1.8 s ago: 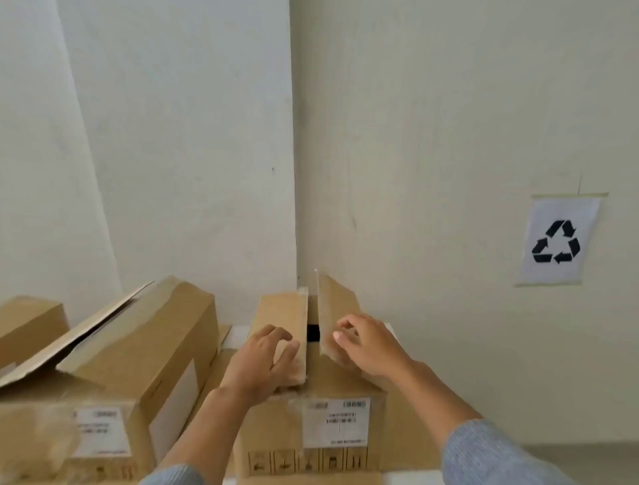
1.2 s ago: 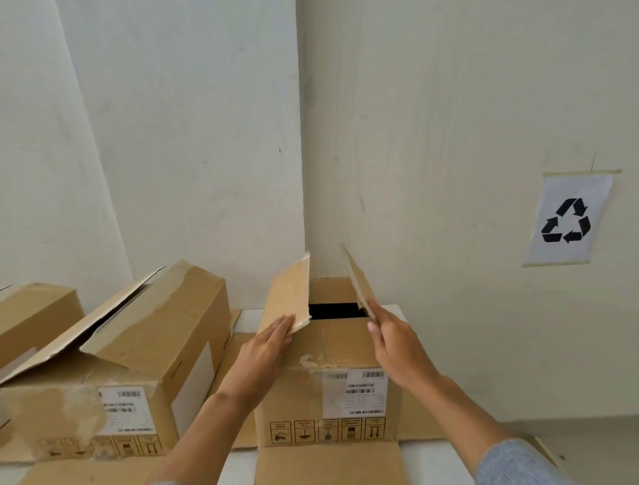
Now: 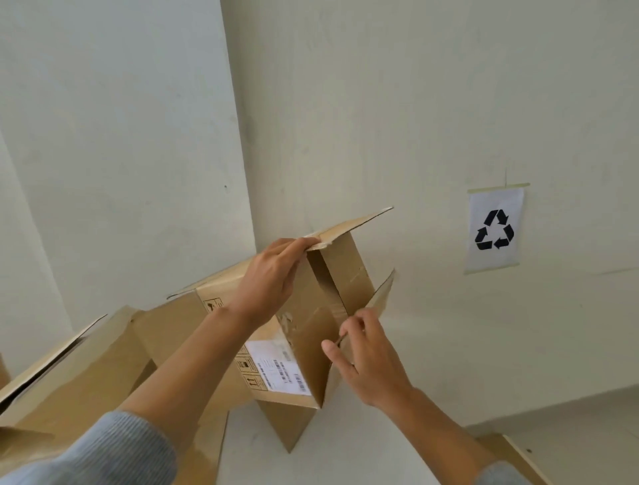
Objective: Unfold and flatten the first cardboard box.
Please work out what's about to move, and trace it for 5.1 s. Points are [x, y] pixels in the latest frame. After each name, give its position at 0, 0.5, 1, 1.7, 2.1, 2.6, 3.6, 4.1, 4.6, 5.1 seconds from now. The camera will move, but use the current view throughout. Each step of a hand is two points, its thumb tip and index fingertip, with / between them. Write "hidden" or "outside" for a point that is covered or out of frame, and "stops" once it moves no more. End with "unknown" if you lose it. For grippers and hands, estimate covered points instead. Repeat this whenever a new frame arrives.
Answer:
brown cardboard box with white labels: [290, 325] [287, 327] [293, 324] [294, 331] [302, 331] [305, 319] [325, 318] [311, 351] [313, 422] [309, 439]
left hand: [303, 251]/[318, 239] [279, 257]/[299, 246] [262, 246]/[276, 241] [276, 256]/[260, 259] [275, 273]/[262, 260] [276, 304]/[254, 258] [229, 245]/[224, 235] [209, 351]/[179, 336] [208, 444]/[180, 432] [242, 446]/[232, 429]
right hand: [327, 338]/[338, 332] [337, 328]/[332, 305] [318, 343]/[319, 332] [330, 311]/[321, 302] [361, 303]/[361, 282] [387, 306]/[387, 296] [359, 272]/[369, 242] [328, 350]/[322, 321] [329, 413]/[335, 388] [333, 434]/[335, 409]

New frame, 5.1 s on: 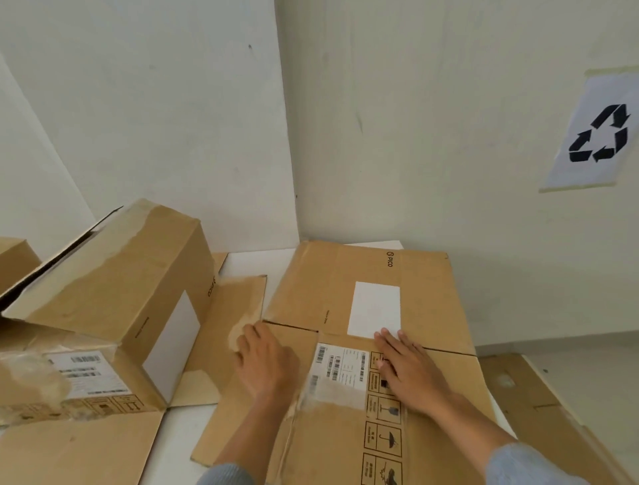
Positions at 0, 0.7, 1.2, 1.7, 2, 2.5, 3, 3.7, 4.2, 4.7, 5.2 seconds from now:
brown cardboard box with white labels: [349, 355] [390, 367] [386, 364] [384, 366] [388, 365] [406, 368] [588, 336] outside [592, 434] [552, 450] [548, 450]
left hand: [277, 354]/[266, 336] [336, 346]/[329, 342] [327, 339]/[308, 313] [305, 347]/[284, 342] [303, 356]/[279, 367] [293, 336]/[290, 344] [451, 298]/[452, 305] [560, 323]/[545, 323] [512, 403]/[503, 400] [495, 437]/[472, 426] [496, 436]/[477, 434]
right hand: [379, 356]/[377, 327] [425, 342]/[423, 316] [423, 328]/[425, 306] [457, 327]/[460, 312] [464, 330]/[482, 325] [488, 319]/[503, 320] outside outside outside/[632, 403] [593, 469]/[602, 437] [589, 469]/[592, 442]

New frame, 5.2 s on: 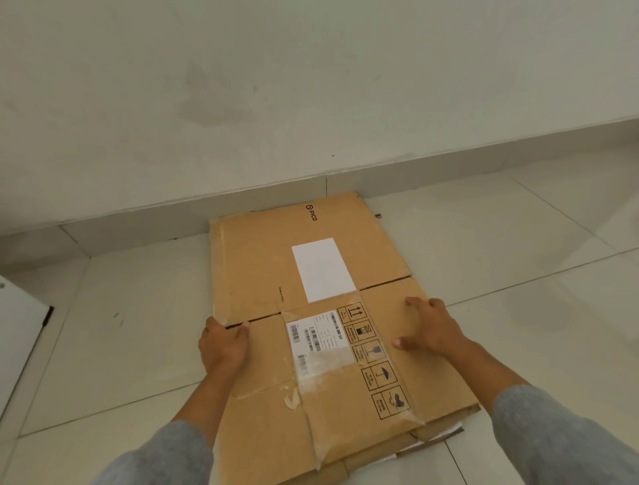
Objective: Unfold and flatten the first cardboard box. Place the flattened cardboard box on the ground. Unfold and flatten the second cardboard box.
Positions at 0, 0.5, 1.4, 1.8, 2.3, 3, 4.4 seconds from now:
brown cardboard box with white labels: [324, 325] [326, 293] [326, 293] hidden hidden hidden hidden
left hand: [245, 322]/[218, 325] [190, 247]/[167, 244] unknown
right hand: [389, 343]/[408, 298] [404, 207]/[414, 185] unknown

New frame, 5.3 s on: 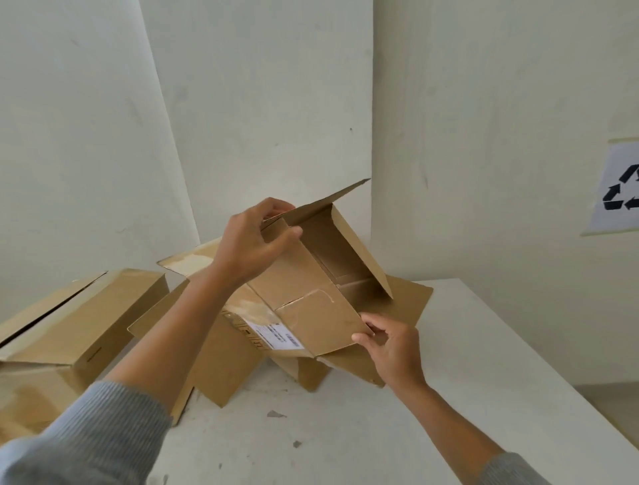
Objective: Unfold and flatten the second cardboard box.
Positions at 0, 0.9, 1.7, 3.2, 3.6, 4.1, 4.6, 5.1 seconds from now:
brown cardboard box with torn shipping label: [295, 295] [267, 285] [352, 293] [333, 400] [331, 395] [331, 393] [332, 388] [343, 378]
left hand: [301, 227]/[296, 211] [232, 214]/[217, 217] [219, 289]/[199, 285] [273, 393]/[265, 379] [274, 375]/[262, 364] [270, 354]/[255, 337] [257, 370]/[236, 379] [261, 348]/[255, 353]
right hand: [352, 336]/[357, 314] [380, 285]/[362, 293] [369, 284]/[367, 265] [372, 381]/[371, 351] [370, 368]/[376, 345] [378, 343]/[383, 324] [404, 346]/[423, 346] [416, 332]/[429, 334]

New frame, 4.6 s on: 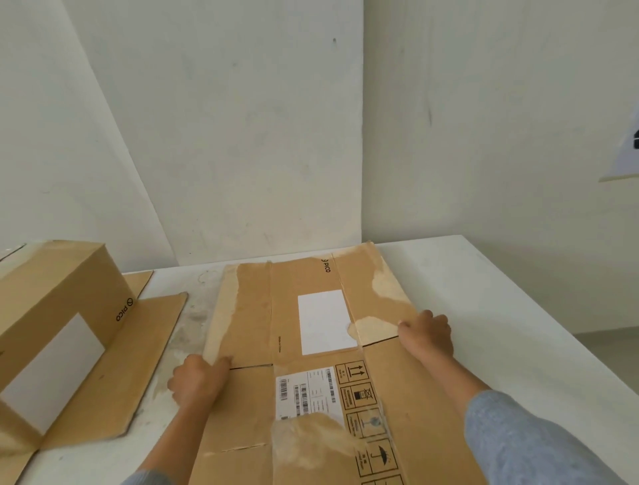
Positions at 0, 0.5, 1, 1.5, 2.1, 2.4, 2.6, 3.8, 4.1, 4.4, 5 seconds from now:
brown cardboard box with torn shipping label: [319, 365] [319, 369] outside outside outside outside outside outside outside outside outside
left hand: [227, 357]/[203, 368] [228, 335]/[223, 340] [395, 270]/[381, 275] [550, 227]/[539, 228] outside outside outside [562, 439]/[550, 436] [560, 438]/[548, 437] [591, 417]/[573, 405] outside
right hand: [403, 321]/[424, 318] [418, 306]/[434, 307] [636, 237]/outside outside outside outside outside outside outside outside outside

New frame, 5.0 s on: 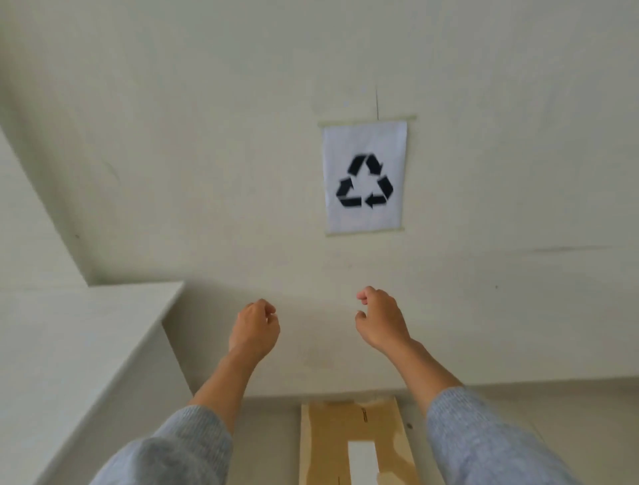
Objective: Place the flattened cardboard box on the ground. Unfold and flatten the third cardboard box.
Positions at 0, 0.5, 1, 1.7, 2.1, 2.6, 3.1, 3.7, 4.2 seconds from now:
left hand: [269, 312]/[271, 309] [47, 343]/[62, 333] outside outside outside outside outside outside outside
right hand: [361, 309]/[359, 293] [209, 309]/[209, 291] outside outside outside outside outside outside outside

